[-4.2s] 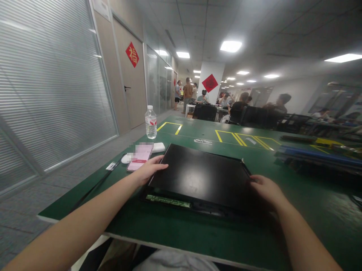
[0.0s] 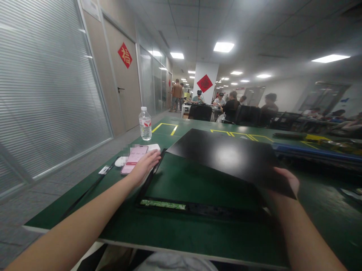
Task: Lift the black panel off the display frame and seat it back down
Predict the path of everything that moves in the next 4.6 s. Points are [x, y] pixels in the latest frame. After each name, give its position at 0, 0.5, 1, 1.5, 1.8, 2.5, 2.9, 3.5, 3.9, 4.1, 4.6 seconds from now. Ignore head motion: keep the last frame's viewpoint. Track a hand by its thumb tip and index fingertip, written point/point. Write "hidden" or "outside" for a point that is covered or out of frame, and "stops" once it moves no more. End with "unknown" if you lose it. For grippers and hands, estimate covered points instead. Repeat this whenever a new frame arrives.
flat black display panel: hidden [212, 160] [200, 163] [193, 160] [195, 163] [195, 166] [196, 167] [198, 168] stops
left hand: [159, 155]/[159, 151] [156, 154]/[161, 152] [155, 154]/[159, 147] [152, 154]/[157, 146] [155, 157]/[160, 149] [156, 158]/[161, 151] [158, 159]/[162, 152] [162, 163]/[166, 155] [163, 164]/[167, 156] stops

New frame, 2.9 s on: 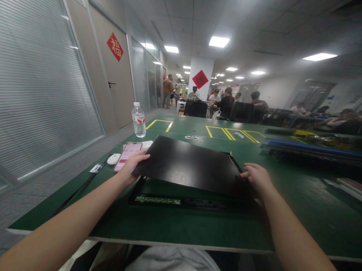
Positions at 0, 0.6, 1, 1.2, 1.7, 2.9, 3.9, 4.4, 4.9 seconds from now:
flat black display panel: [191, 163] [192, 164] [193, 165] [193, 166] [193, 166] [193, 167] [193, 167] [193, 167] [193, 171]
left hand: [152, 156]/[156, 148] [156, 159]/[160, 151] [157, 161]/[161, 152] [158, 161]/[161, 152] [158, 162]/[161, 154] [158, 163]/[161, 152] [157, 162]/[157, 152] [159, 162]/[159, 152] [158, 167]/[158, 160]
right hand: [245, 168]/[243, 165] [247, 170]/[246, 166] [247, 170]/[246, 166] [247, 170]/[245, 166] [246, 171]/[244, 168] [243, 172]/[241, 171] stops

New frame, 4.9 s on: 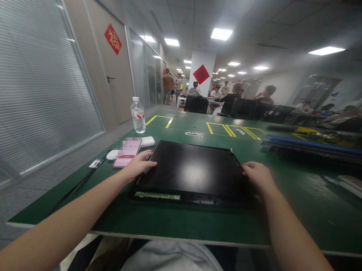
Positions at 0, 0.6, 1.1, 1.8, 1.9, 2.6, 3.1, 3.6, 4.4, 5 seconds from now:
left hand: [158, 163]/[158, 156] [158, 166]/[156, 159] [159, 165]/[157, 159] [159, 164]/[157, 158] [159, 165]/[157, 156] [150, 190]/[165, 167] [150, 189]/[165, 171] [148, 188]/[165, 173] [147, 189]/[162, 177] [153, 166]/[160, 164]

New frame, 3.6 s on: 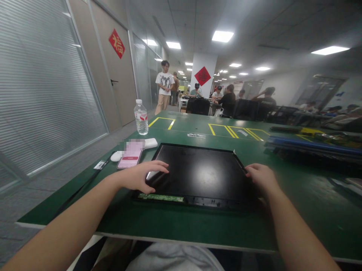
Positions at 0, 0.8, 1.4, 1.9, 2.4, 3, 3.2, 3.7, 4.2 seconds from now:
left hand: [151, 190]/[167, 174] [150, 190]/[165, 179] [156, 168]/[163, 166] [149, 168]/[161, 165] [148, 170]/[160, 163] [149, 170]/[159, 162] [149, 168]/[158, 162] [152, 165]/[160, 156] [154, 163]/[156, 154]

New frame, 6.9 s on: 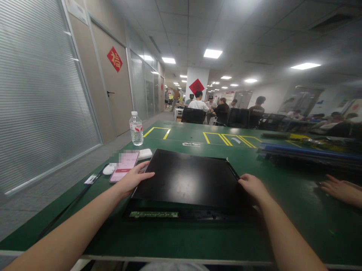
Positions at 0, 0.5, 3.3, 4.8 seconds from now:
flat black display panel: [190, 178] [191, 175] [259, 164] [253, 165]
left hand: [157, 174]/[155, 162] [158, 170]/[157, 158] [159, 185]/[163, 170] [159, 185]/[163, 175]
right hand: [240, 180]/[239, 181] [241, 179]/[239, 177] [284, 176]/[288, 175] [264, 177]/[263, 170]

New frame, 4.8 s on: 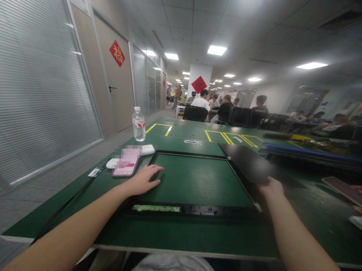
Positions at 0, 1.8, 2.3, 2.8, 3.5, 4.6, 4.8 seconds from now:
flat black display panel: [255, 164] hidden hidden [193, 166] [187, 164] [189, 170] [190, 170]
left hand: [161, 181]/[165, 171] [154, 158]/[161, 159] [149, 154]/[160, 157] [147, 155]/[152, 149] [149, 157]/[154, 148] [154, 164]/[156, 156] [155, 165]/[156, 157]

